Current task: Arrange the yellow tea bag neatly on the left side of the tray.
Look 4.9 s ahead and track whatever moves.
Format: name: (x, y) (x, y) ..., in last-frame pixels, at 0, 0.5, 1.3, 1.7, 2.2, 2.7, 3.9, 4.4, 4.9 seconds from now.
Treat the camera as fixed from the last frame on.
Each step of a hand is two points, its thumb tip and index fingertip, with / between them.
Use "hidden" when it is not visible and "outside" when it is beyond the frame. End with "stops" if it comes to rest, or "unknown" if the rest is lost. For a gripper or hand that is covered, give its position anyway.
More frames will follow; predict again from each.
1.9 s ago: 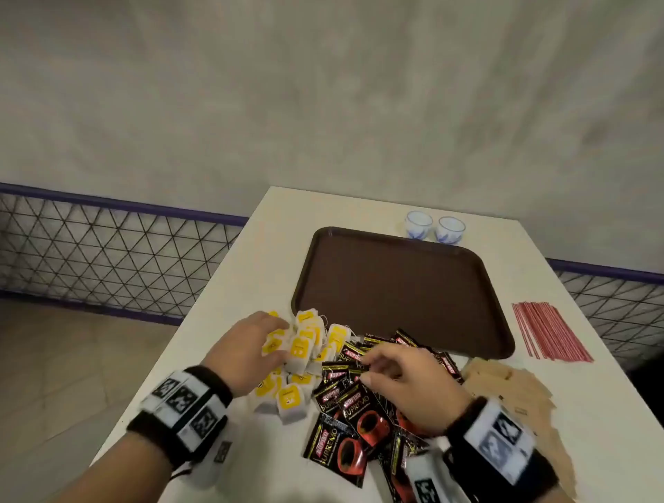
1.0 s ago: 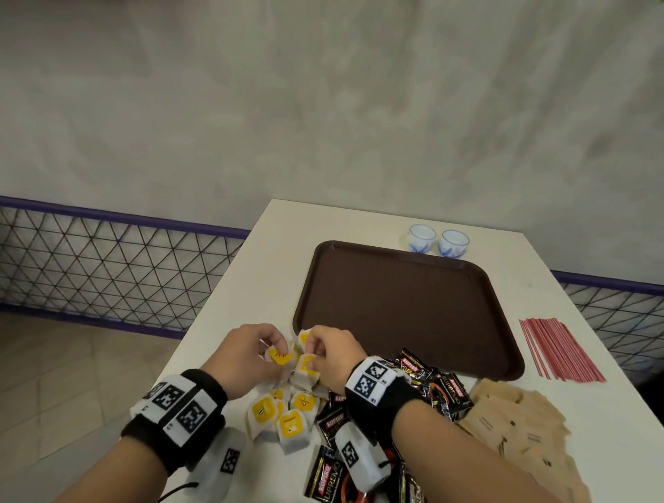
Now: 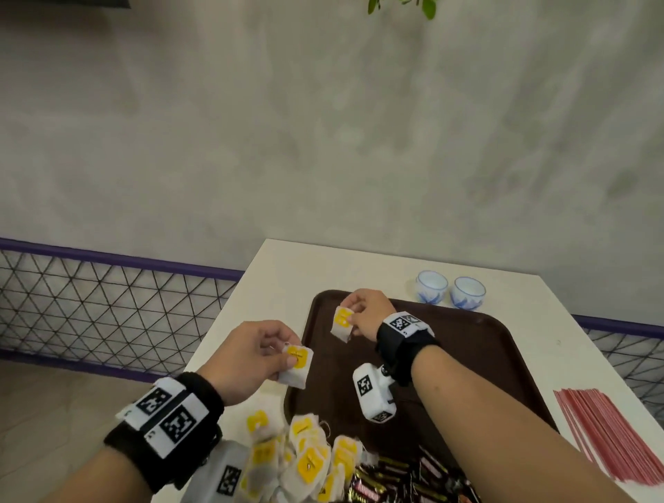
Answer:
yellow-tagged tea bag: (342, 323) (330, 293) stops
yellow-tagged tea bag: (296, 365) (328, 315) (330, 301) stops
yellow-tagged tea bag: hidden hidden hidden hidden (342, 449) (330, 479) (340, 315) (332, 298) (329, 304)
yellow-tagged tea bag: hidden hidden hidden hidden (311, 458) (301, 463) (319, 327) (320, 322) (324, 315)
left hand: (294, 361)/(298, 353) (327, 312)/(330, 305) (323, 298)/(327, 289) (315, 292)/(312, 283) (319, 469)/(330, 419) (307, 459)/(311, 449) (318, 323)/(323, 313) (319, 318)/(324, 308) (318, 309)/(319, 291)
right hand: (352, 318)/(341, 313) (338, 293)/(328, 287) (349, 291)/(339, 283) (345, 309)/(340, 296) (331, 470)/(330, 434) (343, 450)/(341, 449) (342, 318)/(340, 306) (329, 303)/(330, 290) (363, 315)/(362, 305)

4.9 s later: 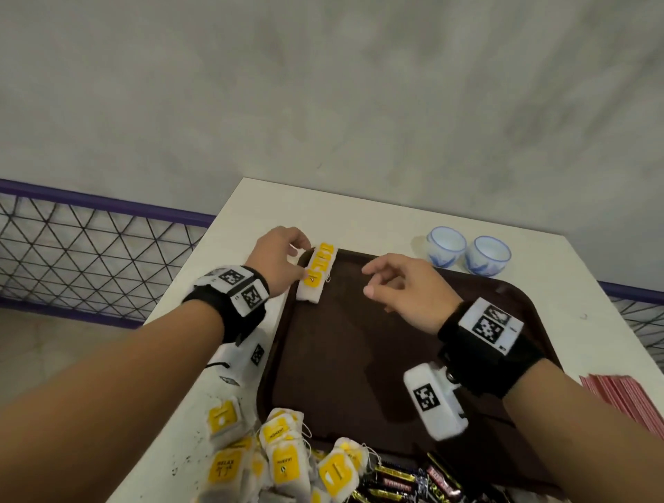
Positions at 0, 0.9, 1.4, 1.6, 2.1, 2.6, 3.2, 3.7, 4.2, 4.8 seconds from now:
yellow-tagged tea bag: hidden (329, 474) (350, 361) (338, 306) (309, 292) (309, 284) stops
yellow-tagged tea bag: hidden (285, 484) (283, 464) (282, 413) (278, 360) (307, 322) (311, 301) (316, 303) stops
yellow-tagged tea bag: hidden hidden hidden hidden (268, 379) (291, 342) (287, 352) (303, 317) (300, 325) (300, 325)
yellow-tagged tea bag: hidden hidden (349, 467) (349, 467) (349, 467) (349, 467) (349, 467) (349, 467) (347, 468) (341, 424)
left hand: (305, 274)/(307, 251) (294, 489)/(305, 452) (286, 455)/(294, 437) (290, 400)/(290, 391) (281, 347)/(282, 339) (311, 313)/(303, 312) (291, 347)/(300, 330) (291, 308)/(314, 289) (300, 420)/(305, 377) (282, 456)/(276, 461)
right hand: (364, 288)/(363, 274) (340, 473)/(330, 469) (358, 362)/(359, 357) (347, 311)/(349, 298) (324, 292)/(319, 279) (303, 296)/(303, 298) (314, 304)/(319, 291) (335, 293)/(339, 284) (344, 475)/(348, 428) (344, 419)/(350, 416)

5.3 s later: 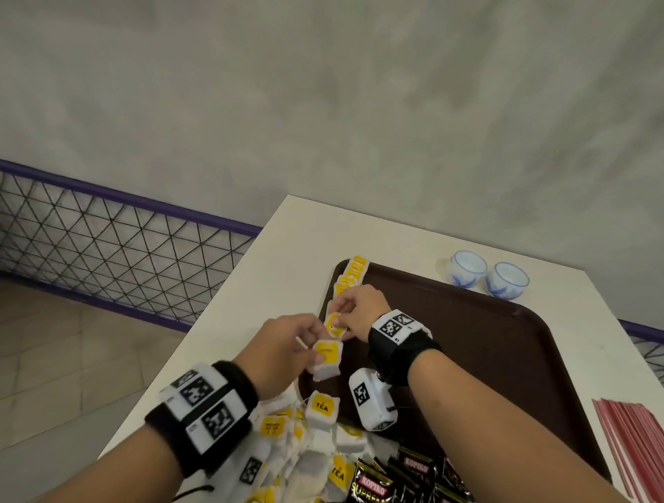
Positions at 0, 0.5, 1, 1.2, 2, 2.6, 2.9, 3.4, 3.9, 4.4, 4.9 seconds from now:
yellow-tagged tea bag: (327, 358) (335, 333) (333, 334) (333, 334) (333, 334) hidden hidden hidden hidden hidden hidden
yellow-tagged tea bag: (322, 409) (322, 409) (328, 412) (324, 412) (332, 408) (339, 343) (337, 340) (334, 335) (334, 335) hidden hidden
yellow-tagged tea bag: hidden hidden (286, 403) (285, 404) (264, 407) (324, 360) (330, 351) (328, 354) (328, 354) hidden hidden
yellow-tagged tea bag: hidden hidden hidden (281, 361) (281, 361) (281, 361) (281, 361) (281, 361) (267, 373) (321, 379) (324, 351)
yellow-tagged tea bag: hidden hidden hidden hidden (354, 439) (354, 439) (354, 439) (354, 439) (355, 413) (357, 385) (333, 377)
left hand: (319, 359)/(329, 350) (325, 323)/(329, 310) (292, 406)/(293, 391) (289, 408)/(290, 380) (270, 405)/(268, 403) (322, 351)/(338, 337) (322, 342)/(338, 324) (292, 348)/(286, 320) (277, 372)/(270, 353) (323, 376)/(330, 362) (323, 348)/(335, 345)
right hand: (338, 322)/(330, 315) (351, 311)/(339, 294) (329, 414)/(339, 390) (322, 419)/(328, 395) (332, 405)/(329, 379) (338, 333)/(327, 318) (331, 328)/(333, 311) (358, 373)/(344, 357) (345, 443)/(334, 429) (356, 388)/(346, 390) (333, 382)/(331, 370)

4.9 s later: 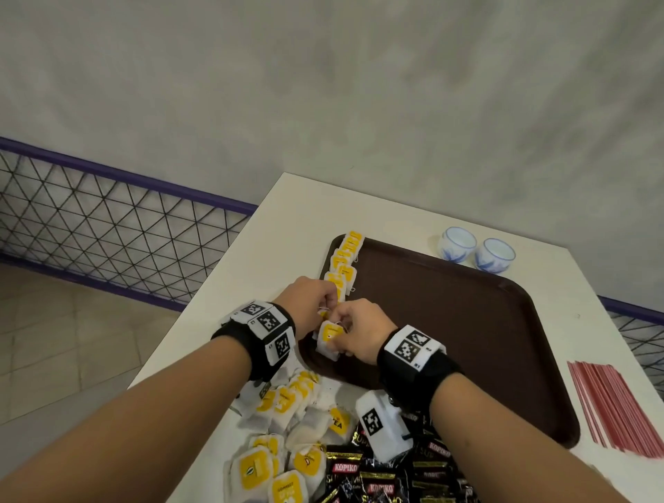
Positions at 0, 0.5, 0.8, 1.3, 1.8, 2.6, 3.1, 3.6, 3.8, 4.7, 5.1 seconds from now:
yellow-tagged tea bag: (275, 363) (275, 363) (273, 363) (323, 344) (327, 338) hidden hidden hidden hidden hidden hidden
yellow-tagged tea bag: (338, 423) (338, 423) (338, 423) (348, 397) (357, 369) (328, 341) stops
yellow-tagged tea bag: hidden (259, 405) (259, 405) hidden hidden (258, 401) (261, 373) (265, 341) (309, 292) (357, 249) (376, 251)
yellow-tagged tea bag: hidden hidden hidden hidden hidden (281, 405) (281, 401) (312, 376) (372, 307) (373, 244) (416, 244)
left hand: (321, 315)/(333, 311) (275, 352)/(276, 328) (272, 371)/(269, 352) (320, 350)/(323, 339) (322, 342)/(326, 325) (263, 424)/(277, 388) (247, 407)/(237, 401) (288, 370)/(286, 343) (316, 293)/(325, 283) (357, 252)/(367, 238) (375, 253)/(384, 240)
right hand: (331, 344)/(330, 332) (325, 332)/(333, 315) (330, 394)/(342, 382) (342, 422)/(340, 411) (358, 362)/(357, 359) (334, 349)/(329, 318) (282, 407)/(294, 382) (321, 371)/(306, 363) (373, 300)/(368, 293) (368, 241)/(385, 235) (417, 247)/(411, 234)

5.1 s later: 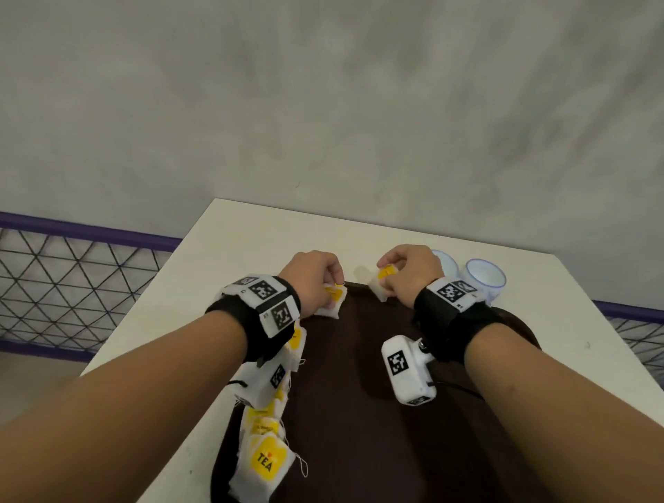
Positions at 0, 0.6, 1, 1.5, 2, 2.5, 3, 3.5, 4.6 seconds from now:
yellow-tagged tea bag: (384, 281) (362, 316) (324, 310) stops
yellow-tagged tea bag: hidden hidden hidden hidden hidden hidden hidden outside (350, 362)
left hand: (331, 302)/(341, 283) (326, 300)/(327, 256) (289, 284)/(283, 241) (274, 288)/(270, 262) (260, 336)/(260, 311) (149, 432)/(163, 395) outside outside outside
right hand: (386, 285)/(376, 271) (363, 324)/(361, 296) (324, 316)/(330, 291) (331, 286)/(341, 273) (306, 346)/(307, 331) (306, 354)/(306, 327) outside outside (355, 367)/(355, 362)

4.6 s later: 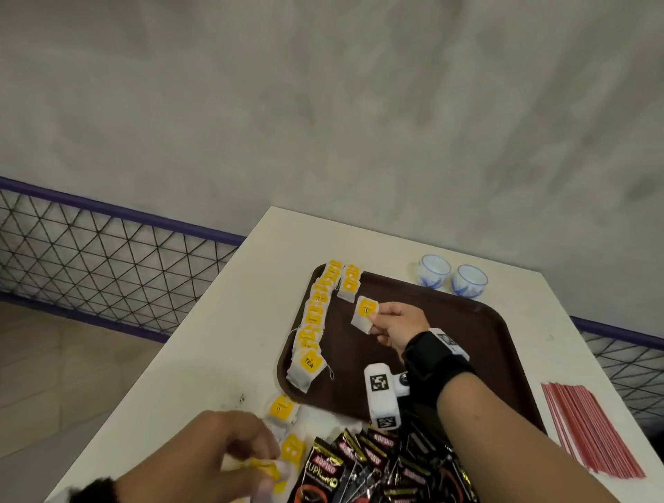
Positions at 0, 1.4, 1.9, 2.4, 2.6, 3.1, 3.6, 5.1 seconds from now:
yellow-tagged tea bag: (365, 313) (342, 287) (342, 287) (342, 287) (342, 287) (342, 287) hidden hidden
yellow-tagged tea bag: (268, 473) (347, 302) (341, 300) (338, 298) (338, 298) (338, 298) (338, 298) hidden
yellow-tagged tea bag: (281, 411) (281, 411) (281, 411) (275, 391) (278, 371) (335, 331) (340, 309) (340, 301)
yellow-tagged tea bag: hidden hidden hidden hidden hidden (281, 366) (270, 383) (338, 314)
left hand: (283, 482)/(278, 466) (319, 316)/(309, 294) (296, 411)/(286, 373) (275, 397)/(265, 391) (294, 369)/(284, 368) (299, 366)/(292, 360) (288, 376)/(278, 374) (240, 474)/(247, 439)
right hand: (369, 317)/(369, 313) (350, 313)/(353, 309) (344, 303)/(349, 303) (353, 310)/(355, 302) (313, 349)/(313, 337) (339, 331)/(340, 327) (343, 304)/(349, 303) (340, 310)/(355, 306)

